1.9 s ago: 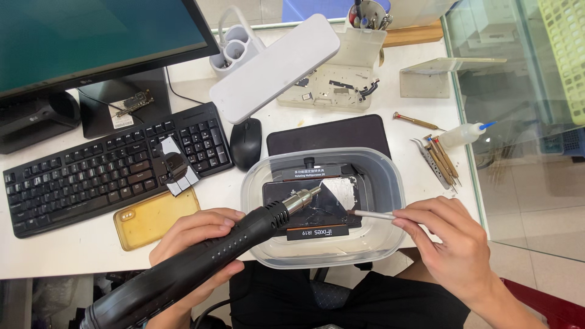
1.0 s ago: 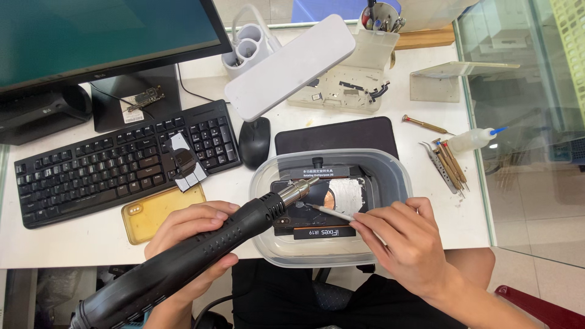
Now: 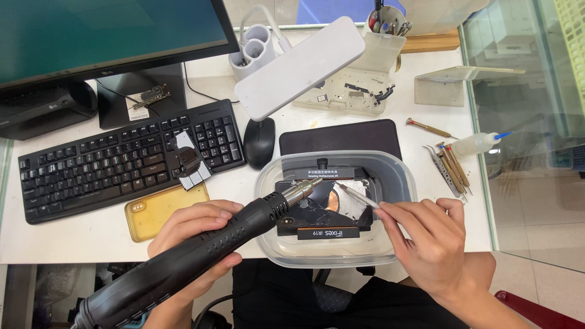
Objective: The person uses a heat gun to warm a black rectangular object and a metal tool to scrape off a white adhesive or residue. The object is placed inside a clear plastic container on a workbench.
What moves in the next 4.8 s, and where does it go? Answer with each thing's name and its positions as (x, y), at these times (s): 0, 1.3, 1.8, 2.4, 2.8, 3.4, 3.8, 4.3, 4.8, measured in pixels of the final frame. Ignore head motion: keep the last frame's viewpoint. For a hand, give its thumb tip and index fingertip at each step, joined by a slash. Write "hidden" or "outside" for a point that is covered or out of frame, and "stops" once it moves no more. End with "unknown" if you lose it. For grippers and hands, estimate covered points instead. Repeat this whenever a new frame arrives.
black heat gun: (197, 256) (198, 258) (199, 258) (195, 256) (198, 256) (201, 255) (201, 254) (195, 256) (182, 253)
metal scraper knife: (367, 201) (362, 207) (362, 206) (367, 196) (366, 199) (367, 193) (367, 189) (369, 192) (457, 159)
black glass shard: hidden hidden hidden (314, 176) (312, 176) (313, 176) (312, 177) (312, 181) (417, 122)
left hand: (246, 251)/(225, 218) (247, 251)/(227, 219) (248, 251)/(228, 219) (245, 250)/(225, 219) (246, 251)/(225, 218) (249, 250)/(229, 217) (247, 250)/(229, 218) (240, 251)/(221, 218) (229, 248)/(206, 214)
right hand: (379, 213)/(385, 207) (374, 217)/(380, 211) (371, 211)/(376, 206) (383, 204)/(386, 200) (382, 207)/(384, 202) (382, 203)/(385, 195) (382, 201)/(383, 192) (385, 198)/(384, 190) (480, 172)/(481, 167)

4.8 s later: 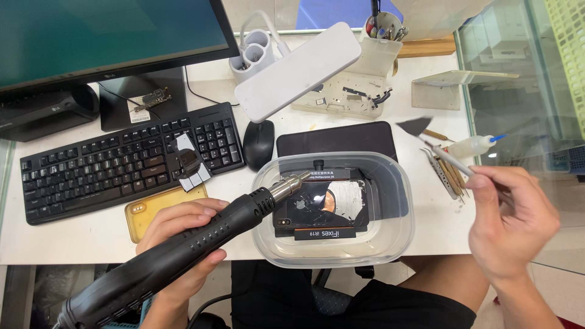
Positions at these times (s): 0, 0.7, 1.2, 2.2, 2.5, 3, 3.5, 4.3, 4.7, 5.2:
black heat gun: (185, 252) (195, 254) (202, 253) (210, 259) (205, 256) (207, 254) (209, 251) (204, 254) stops
metal scraper knife: (453, 162) (549, 186) (440, 209) (389, 210) (371, 197) (363, 195) (364, 200) (366, 202) (363, 201) (370, 204)
black glass shard: (414, 126) (388, 164) (371, 188) (371, 188) (371, 188) hidden hidden hidden hidden hidden
left hand: (230, 248)/(208, 214) (243, 249)/(221, 214) (249, 251)/(227, 216) (256, 257)/(237, 223) (251, 253)/(231, 220) stops
right hand: (475, 175)/(476, 170) (581, 213)/(561, 216) (467, 223)/(467, 214) (406, 219)/(408, 208) (389, 206)/(389, 196) (380, 206)/(377, 195) (386, 216)/(383, 206) (388, 214)/(383, 206) (387, 212)/(376, 201) (399, 218)/(384, 203)

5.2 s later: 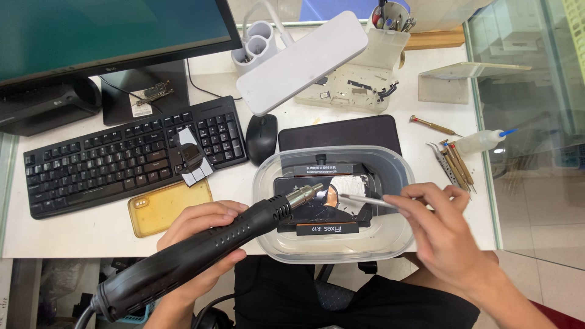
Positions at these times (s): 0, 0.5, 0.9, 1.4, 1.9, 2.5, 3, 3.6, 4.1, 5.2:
black heat gun: (205, 251) (216, 259) (217, 259) (218, 258) (212, 259) (214, 258) (214, 261) (217, 258) (218, 262) (227, 261)
metal scraper knife: (375, 201) (382, 197) (371, 190) (368, 189) (368, 190) (366, 191) (364, 197) (361, 197) (378, 198) (387, 177)
left hand: (249, 248)/(232, 217) (260, 261)/(246, 230) (260, 261)/(249, 230) (259, 260)/(248, 229) (252, 260)/(242, 229) (253, 260)/(242, 229) (253, 260)/(242, 229) (256, 259)/(246, 229) (257, 262)/(247, 231) (274, 265)/(260, 231)
right hand: (405, 216)/(389, 200) (417, 195)/(393, 191) (403, 179)/(376, 180) (400, 178)/(375, 173) (390, 177)/(374, 175) (400, 185)/(371, 180) (409, 191)/(375, 183) (395, 186)/(365, 184) (418, 193)/(385, 184) (426, 168)/(395, 164)

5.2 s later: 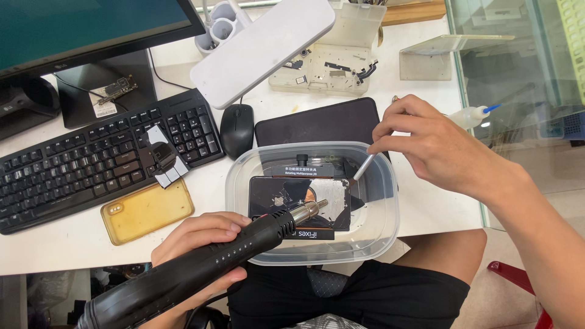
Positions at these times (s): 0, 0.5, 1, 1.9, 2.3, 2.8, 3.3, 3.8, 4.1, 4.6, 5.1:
black heat gun: (200, 267) (195, 267) (172, 270) (183, 265) (181, 268) (175, 267) (170, 268) (162, 268) (161, 266) (167, 265) (178, 266)
metal scraper knife: (367, 164) (367, 159) (353, 187) (347, 194) (344, 197) (345, 197) (347, 240) (330, 219) (340, 216) (342, 216) (354, 181)
left hand: (252, 267)/(235, 232) (245, 265)/(228, 231) (225, 264)/(203, 230) (236, 258)/(215, 227) (236, 258)/(213, 228) (231, 258)/(209, 228) (224, 258)/(200, 228) (215, 258)/(189, 227) (214, 256)/(190, 224) (220, 257)/(198, 226) (232, 258)/(211, 226)
right hand: (406, 151)/(374, 149) (400, 148)/(373, 146) (384, 202)/(367, 185) (376, 224)/(359, 197) (376, 232)/(353, 200) (380, 225)/(356, 197) (380, 249)/(353, 228) (335, 240)/(345, 214) (344, 239)/(353, 212) (343, 236)/(348, 211) (376, 196)/(368, 178)

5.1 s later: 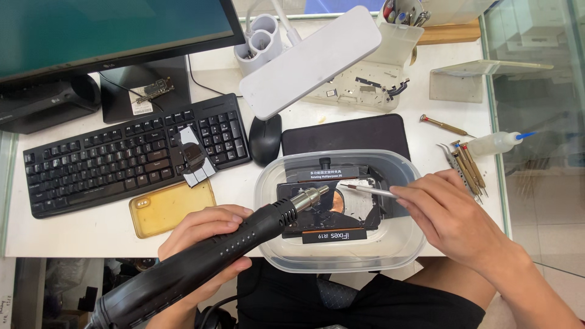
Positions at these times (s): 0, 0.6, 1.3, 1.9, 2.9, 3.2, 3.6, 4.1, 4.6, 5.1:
metal scraper knife: (377, 191) (373, 193) (371, 196) (368, 197) (370, 200) (373, 204) (363, 211) (370, 211) (369, 211) (374, 204)
right hand: (398, 208)/(392, 189) (389, 207)/(387, 192) (393, 216)/(381, 196) (389, 216)/(379, 200) (386, 216)/(377, 200) (393, 221)/(384, 205) (380, 227)/(370, 211) (392, 224)/(383, 210) (392, 224)/(383, 211) (394, 220)/(386, 205)

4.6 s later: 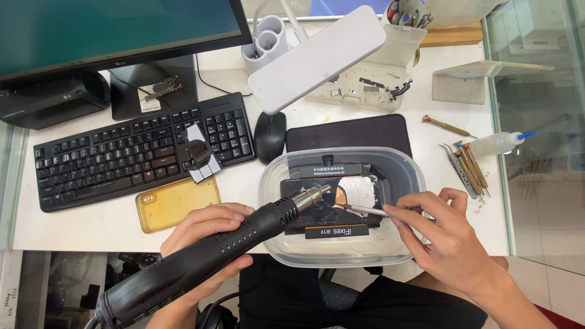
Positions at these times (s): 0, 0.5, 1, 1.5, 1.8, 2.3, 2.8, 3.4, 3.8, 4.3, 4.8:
metal scraper knife: (373, 211) (378, 204) (378, 194) (378, 190) (378, 193) (374, 195) (375, 195) (376, 196) (374, 195) (370, 196) (367, 196)
right hand: (395, 225)/(386, 211) (397, 220)/(390, 205) (397, 212)/(392, 196) (401, 209)/(392, 194) (401, 212)/(393, 195) (407, 221)/(388, 198) (404, 219)/(388, 200) (404, 216)/(389, 197) (404, 218)/(384, 196) (404, 220)/(381, 199) (405, 221)/(375, 196)

